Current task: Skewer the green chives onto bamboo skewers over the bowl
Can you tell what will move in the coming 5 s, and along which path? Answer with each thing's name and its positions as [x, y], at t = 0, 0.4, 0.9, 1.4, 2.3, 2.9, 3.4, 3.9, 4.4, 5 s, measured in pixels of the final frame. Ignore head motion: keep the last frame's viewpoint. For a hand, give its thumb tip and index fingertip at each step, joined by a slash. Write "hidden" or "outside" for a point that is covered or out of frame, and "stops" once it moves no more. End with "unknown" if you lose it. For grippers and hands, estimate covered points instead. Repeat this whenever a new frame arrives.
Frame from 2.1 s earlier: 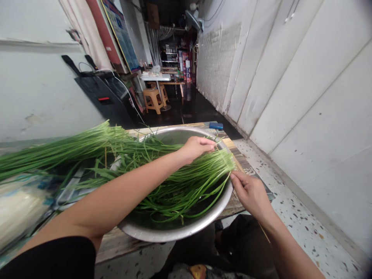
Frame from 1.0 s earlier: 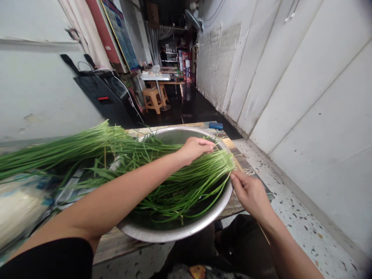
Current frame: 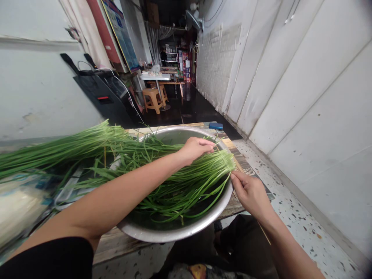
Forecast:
left hand: [214, 148]/[215, 146] [214, 147]/[215, 146] [214, 148]/[215, 146] [214, 148]/[216, 146] [221, 156]/[218, 161] [225, 158]/[221, 165] [200, 143]/[201, 143] [202, 143]/[198, 142] [212, 143]/[212, 143] [217, 147]/[216, 146]
right hand: [232, 176]/[234, 187] [232, 176]/[237, 188] [232, 175]/[238, 188] [231, 176]/[238, 188] [231, 176]/[230, 184] [233, 178]/[238, 192] [234, 183]/[233, 188] [233, 176]/[235, 186] stops

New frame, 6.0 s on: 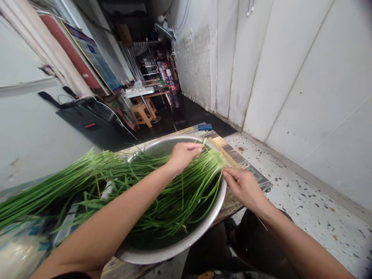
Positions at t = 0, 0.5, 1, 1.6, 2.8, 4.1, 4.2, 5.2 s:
left hand: [202, 149]/[202, 146] [202, 150]/[203, 147] [204, 155]/[210, 153] [200, 155]/[199, 156] [201, 149]/[204, 148] [191, 150]/[189, 154] [193, 152]/[184, 160] [194, 158]/[196, 154]

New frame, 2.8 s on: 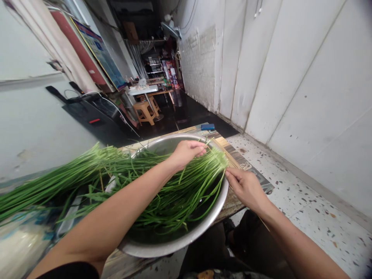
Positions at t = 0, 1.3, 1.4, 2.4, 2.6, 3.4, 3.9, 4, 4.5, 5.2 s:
left hand: [204, 148]/[207, 147] [194, 149]/[192, 153] [196, 151]/[187, 158] [196, 157]/[198, 153] [200, 151]/[201, 149] [207, 145]/[208, 146] stops

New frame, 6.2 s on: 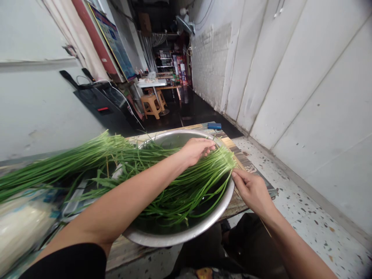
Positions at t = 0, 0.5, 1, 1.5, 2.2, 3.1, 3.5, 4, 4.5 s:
left hand: [214, 144]/[215, 146] [214, 145]/[216, 146] [217, 147]/[218, 148] [196, 142]/[199, 141] [199, 145]/[202, 144] [209, 148]/[213, 144] stops

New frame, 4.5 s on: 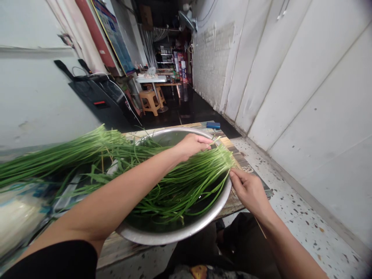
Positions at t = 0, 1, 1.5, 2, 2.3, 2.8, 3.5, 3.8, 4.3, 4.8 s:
bamboo skewer: [232, 173] [232, 172] [233, 171] [231, 166] [230, 165] [231, 167] [233, 172] stops
left hand: [209, 147]/[213, 143] [217, 149]/[216, 154] [216, 146]/[215, 153] [218, 143]/[215, 150] [214, 143]/[215, 144] [215, 147]/[215, 149] [202, 141]/[206, 138] [179, 136]/[185, 135] [183, 142]/[184, 143] [198, 146]/[202, 143]
right hand: [231, 173]/[235, 186] [231, 172]/[227, 180] [233, 172]/[226, 171] [230, 167]/[223, 168] [231, 166]/[224, 164] [234, 170]/[227, 170] stops

